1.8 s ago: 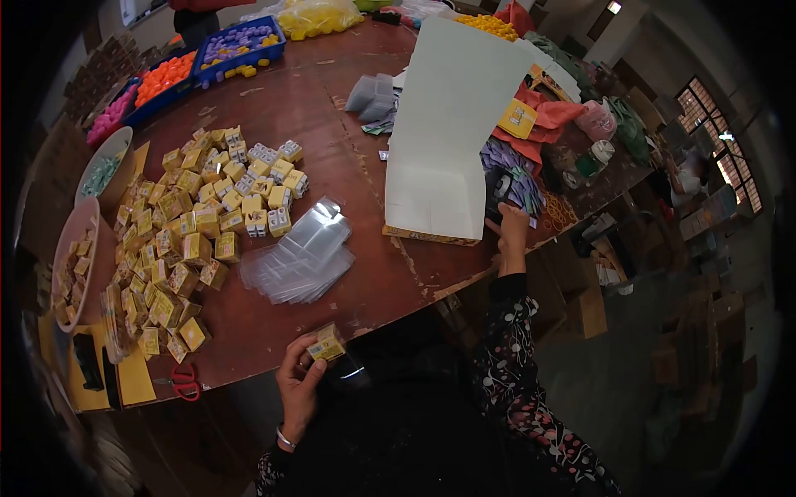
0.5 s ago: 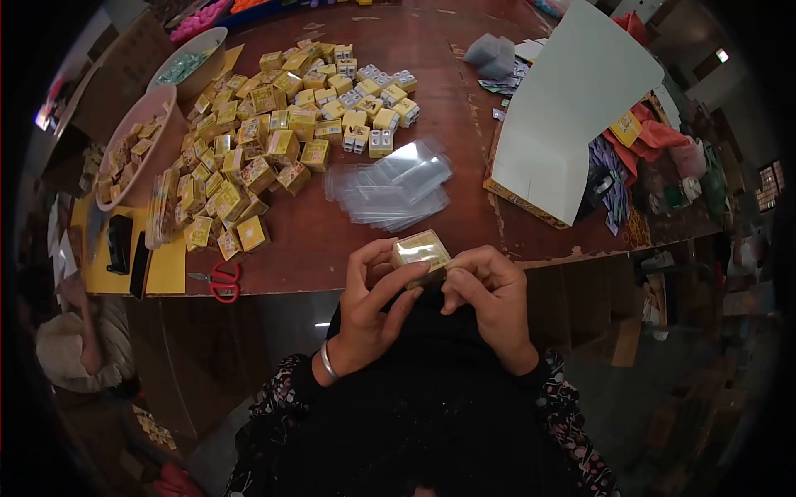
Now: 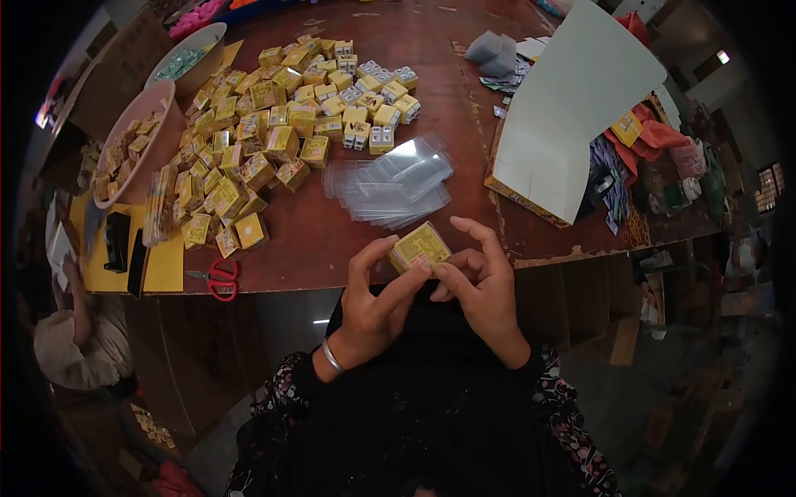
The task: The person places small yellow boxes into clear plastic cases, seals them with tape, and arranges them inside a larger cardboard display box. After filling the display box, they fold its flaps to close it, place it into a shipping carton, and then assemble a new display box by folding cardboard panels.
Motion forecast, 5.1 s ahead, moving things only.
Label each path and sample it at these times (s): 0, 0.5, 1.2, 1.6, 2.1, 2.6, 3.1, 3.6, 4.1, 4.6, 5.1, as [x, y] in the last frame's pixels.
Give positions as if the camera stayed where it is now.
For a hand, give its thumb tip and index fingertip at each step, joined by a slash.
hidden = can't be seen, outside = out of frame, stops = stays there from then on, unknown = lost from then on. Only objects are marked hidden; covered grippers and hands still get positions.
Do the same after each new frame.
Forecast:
clear plastic case with yellow box insert: [420, 250] [422, 257] [432, 238] [368, 259] [378, 257] [374, 253] [402, 293] [395, 277] [408, 335] stops
small yellow box with ring print: [407, 108] [407, 108] [407, 108] [407, 108] [405, 107] [414, 107] [413, 231] [389, 266] [406, 325] [408, 330] [409, 335]
left hand: [414, 283]/[423, 266] [422, 292]/[414, 258] [414, 282]/[376, 220] [366, 281]/[347, 239] [375, 276]/[359, 239] [372, 270]/[356, 231] [391, 301]/[398, 246] [388, 304]/[366, 232] [397, 329]/[395, 309] [402, 332]/[404, 312] [403, 323]/[401, 314]
right hand: [436, 266]/[445, 236] [435, 272]/[432, 256] [437, 266]/[428, 250] [454, 182]/[452, 181] [421, 108]/[421, 87] [426, 120]/[414, 89] [453, 241]/[408, 204] [434, 286]/[404, 207] [416, 322]/[419, 301] [415, 326]/[418, 314] [410, 315]/[419, 315]

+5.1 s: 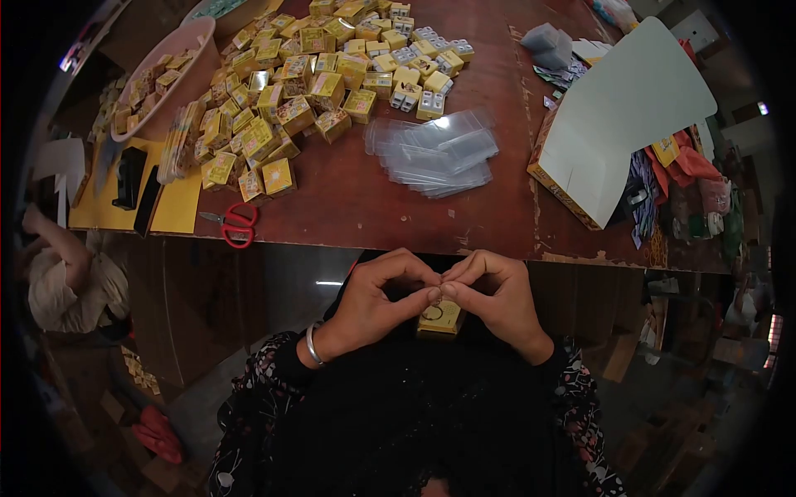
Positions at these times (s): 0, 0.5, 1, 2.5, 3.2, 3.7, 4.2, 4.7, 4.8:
clear plastic case with yellow box insert: [440, 313] [440, 314] [451, 301] [465, 291] [468, 295] [470, 296] [465, 294] [469, 287] [469, 273]
small yellow box with ring print: [440, 309] [441, 310] [457, 294] [471, 283] [475, 287] [476, 289] [471, 287] [476, 280] [477, 264]
black tape dispenser: [633, 199] [633, 199] [633, 199] [631, 200] [595, 221] [591, 212] stops
left hand: [437, 296]/[436, 286] [430, 314]/[434, 299] [432, 307]/[437, 289] [448, 291]/[451, 273] [454, 294]/[457, 275] [455, 295]/[458, 277] [449, 293]/[454, 274] [454, 289]/[456, 270] [457, 281]/[459, 261]
right hand: [446, 289]/[454, 290] [453, 309]/[454, 303] [624, 230]/[621, 223] [611, 198]/[645, 218] [577, 240]/[614, 238] [600, 237]/[593, 238] [602, 236]/[594, 236] [591, 246]/[588, 250] [600, 249]/[597, 253]

